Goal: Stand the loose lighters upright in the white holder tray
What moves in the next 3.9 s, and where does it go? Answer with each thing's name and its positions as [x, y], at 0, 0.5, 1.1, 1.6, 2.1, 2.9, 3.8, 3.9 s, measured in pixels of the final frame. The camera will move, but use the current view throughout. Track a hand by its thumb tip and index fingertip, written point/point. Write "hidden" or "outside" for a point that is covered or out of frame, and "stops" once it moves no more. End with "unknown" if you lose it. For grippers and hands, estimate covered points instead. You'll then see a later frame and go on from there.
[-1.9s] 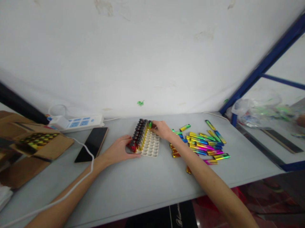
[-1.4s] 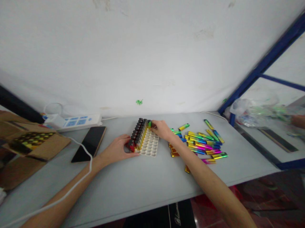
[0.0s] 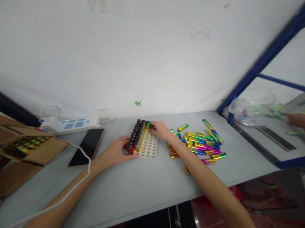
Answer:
green-gold lighter: [174, 132] [174, 132] [164, 131] [166, 121] [162, 126] [155, 129] [149, 128] [149, 127]
right hand: [150, 130]/[148, 129] [149, 130]/[148, 130] [170, 131]/[169, 129] [168, 117]/[167, 116] [156, 123]/[157, 133] [152, 129]/[155, 134] [148, 129]/[150, 129] [147, 129]/[150, 129]

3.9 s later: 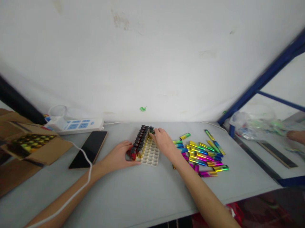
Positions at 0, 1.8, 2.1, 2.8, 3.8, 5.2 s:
green-gold lighter: [152, 133] [164, 132] [167, 137] [159, 139] [152, 133] [152, 133]
green-gold lighter: [185, 136] hidden hidden hidden hidden [166, 134]
right hand: [150, 135]/[152, 135] [159, 131]/[159, 137] [160, 133]/[167, 142] [156, 136]/[158, 138] [159, 137]/[160, 138] [159, 131]/[163, 140]

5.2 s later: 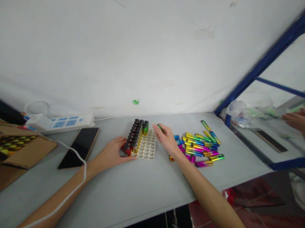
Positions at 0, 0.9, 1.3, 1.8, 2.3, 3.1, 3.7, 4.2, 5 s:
green-gold lighter: [160, 128] [151, 132] [145, 131] stops
green-gold lighter: [206, 125] [206, 125] [206, 125] [206, 125] [205, 124] [155, 131] [156, 136] [152, 132] [144, 133]
right hand: [153, 124]/[158, 134] [150, 128]/[152, 134] [144, 133]/[146, 134] [181, 130]/[181, 132] [203, 124]/[204, 124] [149, 128]/[151, 138] [148, 134]/[153, 142] [149, 132]/[150, 136] [142, 137]/[146, 137]

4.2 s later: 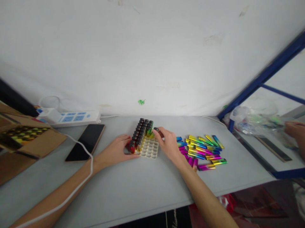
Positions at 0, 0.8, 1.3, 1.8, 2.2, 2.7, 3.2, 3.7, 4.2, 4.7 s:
green-gold lighter: [157, 132] [149, 132] stops
gold-silver lighter: [202, 139] [202, 139] [201, 138] [194, 130] [176, 125] [180, 123] [185, 131] stops
green-gold lighter: [194, 138] [194, 138] [194, 138] hidden hidden hidden hidden [193, 136] [172, 124] [163, 130]
right hand: [153, 131]/[153, 136] [145, 136]/[149, 137] [198, 136]/[196, 137] [192, 132]/[194, 132] [180, 123]/[175, 125] [173, 124]/[173, 126] [188, 133]/[186, 126] [196, 136]/[196, 136] [175, 119]/[173, 121] [157, 126]/[160, 137]

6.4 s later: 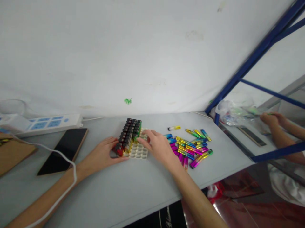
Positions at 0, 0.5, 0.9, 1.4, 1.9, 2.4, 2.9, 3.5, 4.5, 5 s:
blue-gold lighter: hidden hidden hidden [186, 139] [182, 139] [165, 125] [168, 128] [180, 137] stops
green-gold lighter: [193, 133] [193, 133] [193, 133] [193, 133] [193, 133] hidden hidden hidden [191, 130] [177, 121]
right hand: [138, 138]/[142, 136] [187, 124]/[184, 123] [195, 144]/[193, 143] [185, 137]/[183, 138] [179, 139]/[179, 140] [165, 119]/[164, 117] [167, 123]/[168, 123] [186, 130]/[188, 131] [192, 131]/[191, 130] [179, 120]/[179, 120]

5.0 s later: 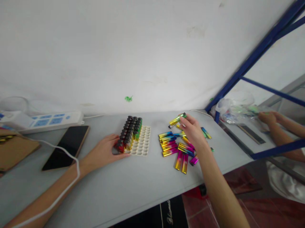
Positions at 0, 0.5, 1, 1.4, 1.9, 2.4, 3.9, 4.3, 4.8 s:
green-gold lighter: [177, 119] [149, 125] [149, 134] [150, 131] [141, 138] [136, 138] stops
green-gold lighter: [200, 132] [200, 132] [200, 132] [200, 132] [200, 132] [200, 132] [198, 129] [178, 120] [156, 127]
right hand: [179, 118]/[179, 118] [143, 124]/[146, 130] [143, 133]/[148, 142] [145, 130]/[147, 133] [136, 139]/[140, 142] [133, 143]/[138, 141] [195, 129]/[198, 130] [180, 122]/[178, 120] [155, 119]/[152, 129]

